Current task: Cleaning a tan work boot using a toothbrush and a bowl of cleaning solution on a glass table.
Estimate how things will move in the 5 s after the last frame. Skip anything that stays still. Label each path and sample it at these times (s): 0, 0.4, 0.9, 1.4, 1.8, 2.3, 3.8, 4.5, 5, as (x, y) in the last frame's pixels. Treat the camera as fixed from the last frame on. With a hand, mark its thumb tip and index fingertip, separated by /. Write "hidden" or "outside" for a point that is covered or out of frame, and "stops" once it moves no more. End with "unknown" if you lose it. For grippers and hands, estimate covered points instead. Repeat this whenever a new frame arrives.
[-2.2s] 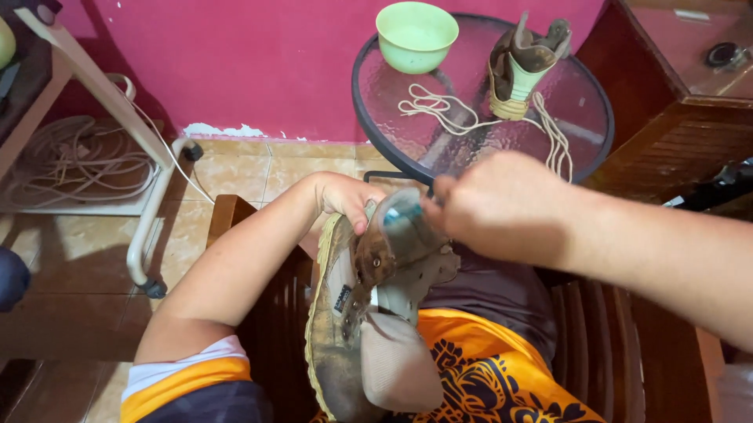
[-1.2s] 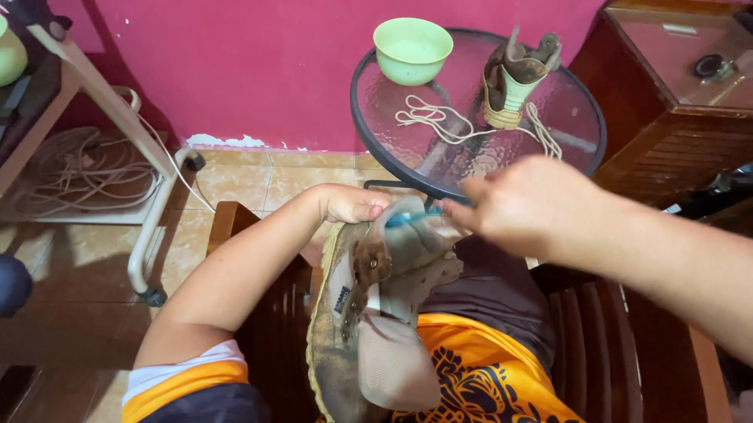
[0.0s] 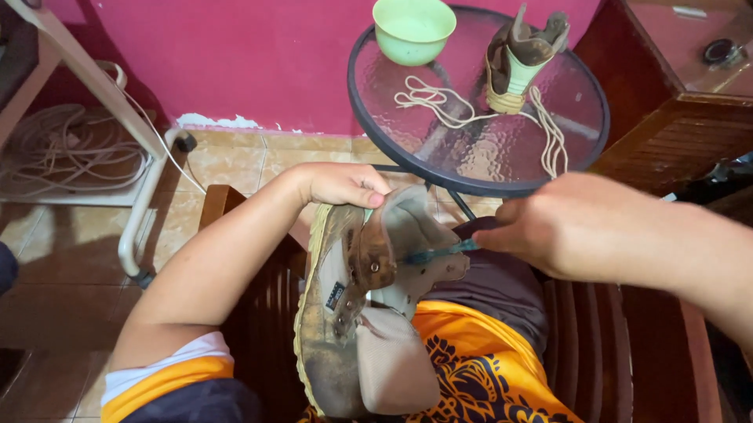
blue toothbrush: (452, 249) (458, 225) (431, 217) (401, 212) (406, 249) (412, 293) (478, 279) (441, 319) (433, 301)
left hand: (383, 204)/(373, 218) (389, 206)/(363, 202) (391, 204)/(366, 201) (381, 202)/(378, 220) (387, 205)/(357, 198) (390, 205)/(360, 200) (379, 199)/(350, 196) (382, 202)/(356, 209) (383, 200)/(353, 202)
right hand: (516, 244)/(477, 240) (550, 211)/(492, 216) (502, 228)/(463, 213) (441, 224)/(436, 219) (499, 291)/(454, 269) (493, 283)/(471, 282) (552, 298)/(510, 274) (500, 337)/(471, 319) (490, 317)/(461, 291)

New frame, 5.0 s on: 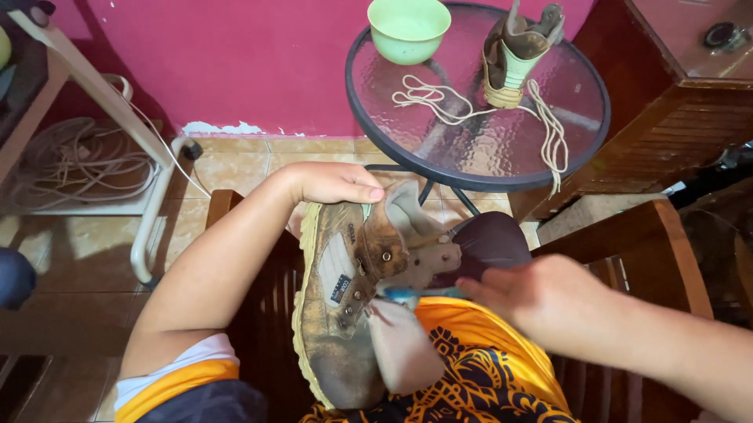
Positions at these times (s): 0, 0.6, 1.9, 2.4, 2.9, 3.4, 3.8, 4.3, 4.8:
tan work boot: (358, 291) (361, 292) (361, 291) (363, 291) (351, 292) (352, 291) (348, 290) (356, 284) (365, 158)
blue toothbrush: (433, 293) (450, 269) (428, 295) (441, 282) (446, 284) (487, 252) (496, 235) (519, 198) (586, 152)
left hand: (381, 196)/(353, 199) (383, 197)/(365, 211) (385, 195)/(378, 213) (382, 197)/(369, 219) (373, 196)/(346, 198) (370, 190)/(345, 195) (366, 192)/(348, 198) (320, 209)/(359, 205) (296, 112)/(319, 106)
right hand: (489, 307)/(460, 282) (495, 290)/(465, 261) (498, 305)/(446, 289) (492, 310)/(462, 281) (504, 306)/(473, 282) (536, 271)/(509, 248) (551, 263)/(523, 236) (564, 233)/(549, 210) (612, 196)/(612, 172)

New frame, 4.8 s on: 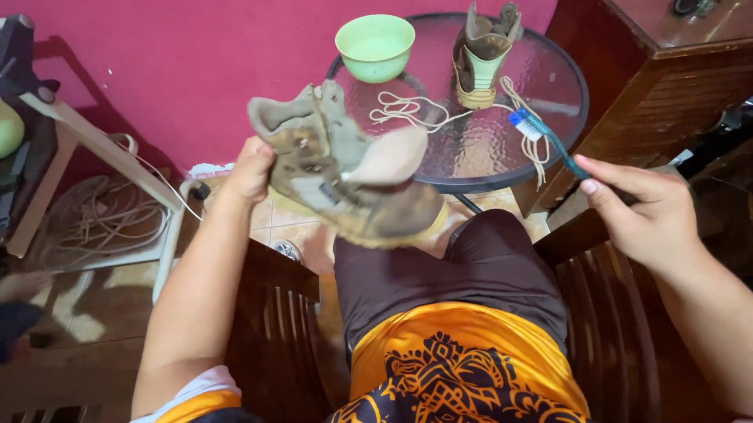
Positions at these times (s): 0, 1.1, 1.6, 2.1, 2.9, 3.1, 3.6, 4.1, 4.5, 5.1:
tan work boot: (347, 179) (410, 153) (408, 147) (406, 145) (391, 143) (400, 145) (413, 158) (416, 161) (416, 165) (413, 167)
blue toothbrush: (553, 143) (502, 157) (418, 133) (413, 116) (463, 78) (457, 116) (459, 117) (451, 129) (471, 147) (472, 143)
left hand: (274, 147)/(298, 136) (384, 183)/(365, 142) (382, 178)/(361, 138) (380, 183)/(359, 139) (362, 168)/(343, 130) (377, 195)/(346, 134) (383, 193)/(366, 141) (383, 197)/(367, 147) (387, 197)/(371, 148) (379, 193)/(363, 146)
right hand: (586, 182)/(581, 160) (543, 173)/(532, 158) (445, 137)/(446, 139) (447, 95)/(454, 111) (512, 59)/(505, 64) (495, 111)/(490, 106) (501, 111)/(504, 123) (492, 152)/(485, 140) (520, 154)/(508, 149) (512, 142)/(504, 138)

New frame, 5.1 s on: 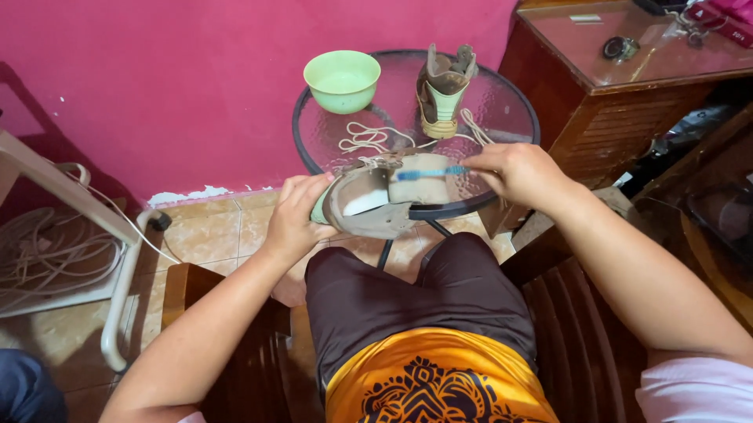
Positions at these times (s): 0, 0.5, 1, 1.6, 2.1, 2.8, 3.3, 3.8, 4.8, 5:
tan work boot: (382, 196) (369, 183) (368, 186) (367, 195) (368, 187) (366, 165) (354, 159) (353, 153) stops
blue toothbrush: (438, 173) (416, 170) (419, 168) (418, 169) (460, 141) (371, 62) (366, 83) (379, 82) (406, 168) (409, 147)
left hand: (350, 222)/(332, 178) (330, 216)/(319, 166) (319, 215)/(315, 168) (322, 213)/(323, 174) (320, 208)/(319, 166) (324, 176)/(327, 148) (310, 161)/(310, 126) (379, 183)/(383, 186) (420, 183)/(402, 173) (421, 182)/(402, 176)
right hand: (474, 172)/(466, 168) (457, 187)/(449, 172) (458, 176)/(461, 175) (457, 179)/(451, 175) (489, 158)/(485, 149) (396, 53)/(397, 59) (382, 63)/(386, 72) (398, 81)/(392, 83) (445, 174)/(425, 172) (452, 155)/(432, 153)

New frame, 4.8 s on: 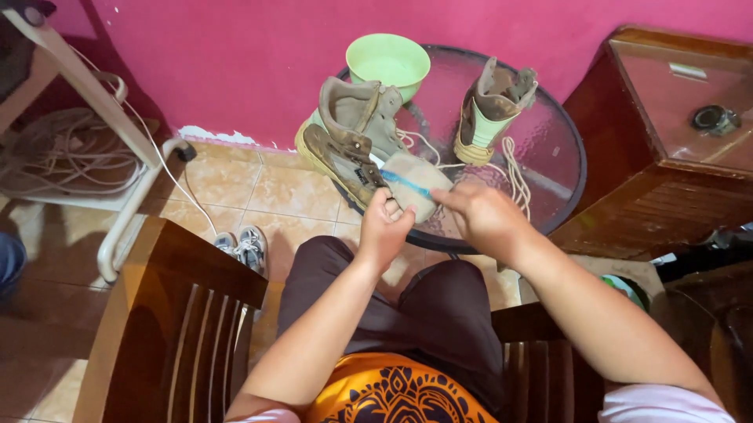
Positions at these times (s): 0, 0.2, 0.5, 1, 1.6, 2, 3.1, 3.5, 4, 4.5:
blue toothbrush: (411, 186) (422, 165) (420, 156) (428, 193) (430, 197) (431, 203) (462, 181) (440, 203) (431, 187) (434, 180)
left hand: (420, 207)/(405, 190) (422, 205)/(406, 193) (424, 206)/(408, 187) (429, 207)/(419, 188) (426, 208)/(416, 191) (423, 207)/(413, 191) (421, 195)/(408, 171) stops
right hand: (450, 206)/(430, 197) (464, 188)/(444, 179) (462, 182)/(444, 172) (478, 226)/(457, 209) (483, 222)/(466, 211) (483, 230)/(458, 217) (506, 210)/(485, 196) (492, 223)/(472, 213) (482, 212)/(460, 202) (483, 208)/(465, 197)

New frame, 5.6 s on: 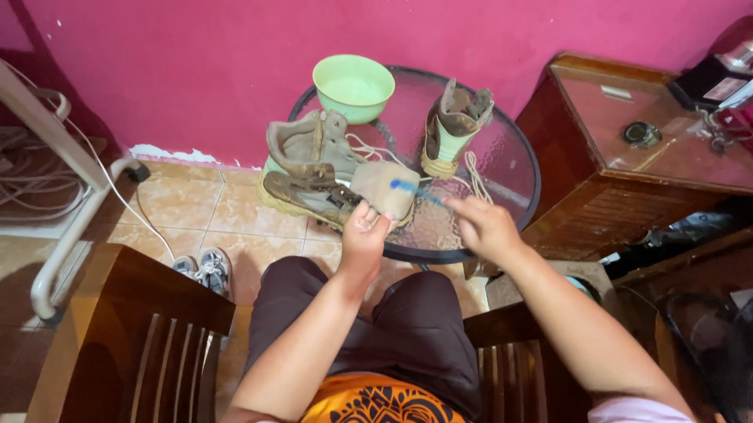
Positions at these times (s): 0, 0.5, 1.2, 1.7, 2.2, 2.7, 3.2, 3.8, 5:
tan work boot: (329, 176) (328, 176) (328, 175) (341, 184) (337, 183) (343, 174) (370, 190) stops
blue toothbrush: (422, 194) (403, 219) (453, 180) (445, 182) (356, 170) (354, 199) (369, 215) (391, 198) (369, 179)
left hand: (394, 211)/(379, 187) (367, 201)/(378, 189) (401, 228)/(420, 154) (316, 154)/(333, 114) (318, 150)/(324, 130) (348, 142)/(374, 130) (397, 165)/(425, 157) (356, 160)/(369, 150) (366, 142)/(370, 150)
right hand: (458, 217)/(445, 205) (453, 234)/(434, 225) (479, 204)/(467, 190) (468, 203)/(457, 188) (402, 180)/(384, 173) (406, 214)/(378, 201) (417, 239)/(392, 219) (426, 185)/(407, 188) (418, 186)/(399, 171)

